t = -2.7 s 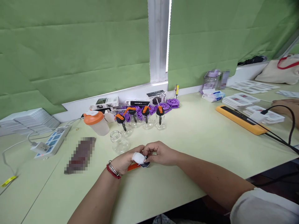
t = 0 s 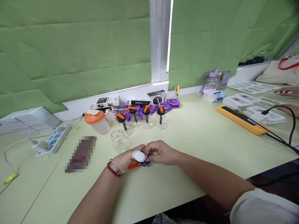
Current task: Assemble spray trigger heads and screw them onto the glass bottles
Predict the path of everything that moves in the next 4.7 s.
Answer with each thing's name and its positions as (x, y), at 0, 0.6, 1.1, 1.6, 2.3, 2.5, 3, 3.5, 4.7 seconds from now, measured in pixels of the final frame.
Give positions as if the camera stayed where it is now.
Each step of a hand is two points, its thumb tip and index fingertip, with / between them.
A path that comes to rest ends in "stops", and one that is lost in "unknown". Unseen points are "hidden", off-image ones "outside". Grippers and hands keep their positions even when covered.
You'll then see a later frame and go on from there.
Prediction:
orange and black spray trigger head: (143, 163) (143, 163) (142, 163) (142, 162) (152, 150) (150, 139) (149, 120) (141, 135) (142, 143)
clear glass bottle: (120, 142) (120, 142) (120, 142) (120, 142) (120, 142) (120, 142) (136, 146) (145, 151) (145, 155)
left hand: (144, 160)/(146, 154) (144, 159)/(146, 155) (145, 159)/(145, 155) (145, 158)/(146, 155) (161, 181)/(155, 140) (145, 155)/(131, 130) (143, 149)/(136, 140) (153, 157)/(149, 146) (148, 154)/(146, 136)
right hand: (147, 161)/(146, 158) (147, 160)/(146, 158) (146, 161)/(145, 159) (146, 161)/(144, 155) (149, 135)/(142, 139) (147, 129)/(145, 130) (152, 116)/(149, 110) (139, 138)/(132, 128) (141, 153)/(134, 139)

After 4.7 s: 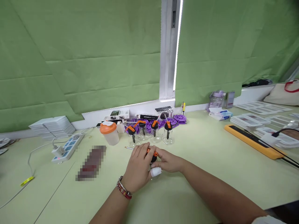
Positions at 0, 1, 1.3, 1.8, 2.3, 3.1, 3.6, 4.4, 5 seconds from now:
orange and black spray trigger head: (152, 155) (139, 152) (140, 154) (140, 156) (141, 156) (140, 158) (139, 158) (142, 160) (139, 158)
clear glass bottle: (154, 168) (156, 148) (156, 150) (156, 151) (156, 150) (156, 154) (155, 153) (158, 156) (156, 154)
left hand: (158, 167)/(157, 148) (137, 146)/(141, 145) (140, 147)/(142, 152) (142, 147)/(142, 151) (142, 147)/(141, 151) (142, 148)/(142, 153) (140, 147)/(140, 154) (144, 149)/(145, 155) (140, 146)/(141, 152)
right hand: (152, 165)/(145, 150) (163, 156)/(160, 139) (164, 156)/(160, 140) (163, 147)/(159, 147) (164, 153)/(160, 140) (162, 151)/(159, 148) (162, 161)/(157, 144) (165, 144)/(164, 162) (163, 159)/(159, 146)

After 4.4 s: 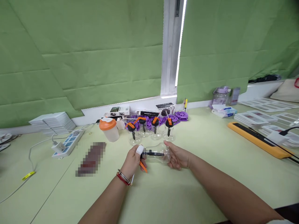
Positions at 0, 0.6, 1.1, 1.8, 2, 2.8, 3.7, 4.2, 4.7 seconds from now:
orange and black spray trigger head: (142, 157) (138, 155) (139, 155) (140, 155) (140, 156) (137, 155) stops
clear glass bottle: (158, 153) (155, 151) (154, 152) (157, 153) (156, 153) (153, 151) stops
right hand: (165, 141)/(164, 160) (162, 157)/(159, 144) (164, 155)/(156, 152) (164, 141)/(160, 158) (165, 142)/(157, 143) (161, 157)/(157, 138) (161, 151)/(157, 139) (160, 155)/(157, 138) (161, 151)/(156, 144)

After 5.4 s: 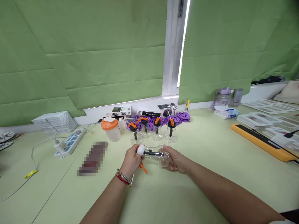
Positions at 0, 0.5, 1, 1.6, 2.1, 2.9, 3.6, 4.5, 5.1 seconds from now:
orange and black spray trigger head: (142, 156) (142, 157) (184, 161) (211, 124) (204, 110) stops
clear glass bottle: (158, 156) (159, 160) (191, 175) (206, 134) (201, 121) (201, 118) stops
orange and black spray trigger head: (134, 128) (134, 128) (134, 128) (134, 128) (134, 128) (133, 127) (145, 158) (144, 156) (142, 155)
clear glass bottle: (136, 138) (136, 138) (136, 138) (136, 138) (136, 138) (136, 138) (148, 185) (146, 180) (144, 177)
left hand: (144, 146)/(143, 153) (145, 148)/(143, 154) (143, 146)/(144, 146) (146, 152)/(145, 148) (143, 149)/(142, 147) (139, 131)/(130, 128) (148, 160)/(147, 157) (145, 153)/(145, 150) (142, 151)/(145, 152)
right hand: (163, 145)/(160, 155) (162, 151)/(159, 155) (184, 177)/(175, 155) (200, 132)/(210, 130) (199, 123)/(210, 122) (184, 139)/(185, 140) (162, 143)/(162, 150) (160, 143)/(164, 151) (159, 145)/(160, 147)

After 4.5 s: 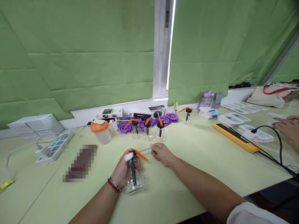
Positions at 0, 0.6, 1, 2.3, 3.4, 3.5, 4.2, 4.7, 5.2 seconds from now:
orange and black spray trigger head: (133, 156) (132, 155) (132, 155) (121, 149) (125, 156) (126, 157) (124, 157) (125, 159) (121, 158)
clear glass bottle: (135, 179) (134, 176) (133, 176) (135, 160) (140, 160) (143, 163) (142, 161) (187, 139) (185, 137)
left hand: (135, 154)/(135, 151) (133, 151)/(135, 152) (133, 152)/(135, 152) (120, 148)/(123, 146) (125, 148)/(126, 156) (127, 149)/(127, 157) (124, 149)/(124, 157) (125, 149)/(124, 156) (120, 151)/(119, 158)
right hand: (150, 143)/(154, 151) (149, 146)/(150, 148) (149, 144)/(151, 150) (149, 149)/(145, 153) (147, 168)/(145, 147) (150, 154)/(144, 153) (155, 170)/(144, 167) (185, 145)/(191, 137) (176, 141)/(185, 125)

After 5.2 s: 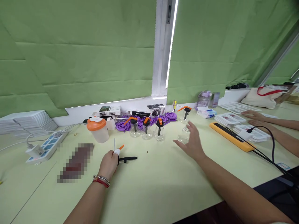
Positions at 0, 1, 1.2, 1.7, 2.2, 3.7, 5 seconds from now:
orange and black spray trigger head: (120, 157) (114, 153) stops
glass bottle with orange spray head: (159, 129) (143, 182) (136, 181) (131, 179) (131, 177) (127, 176) (130, 171)
left hand: (118, 150)/(117, 157) (144, 169)/(140, 154) (135, 163)/(137, 153) (131, 157)/(135, 153) (132, 157)/(136, 153) (127, 151)/(135, 152) unknown
right hand: (175, 140)/(185, 124) (141, 182)/(149, 178) (153, 140)/(151, 155) (148, 144)/(150, 151) (148, 148)/(149, 148) (149, 146)/(149, 148) (150, 149)/(147, 150)

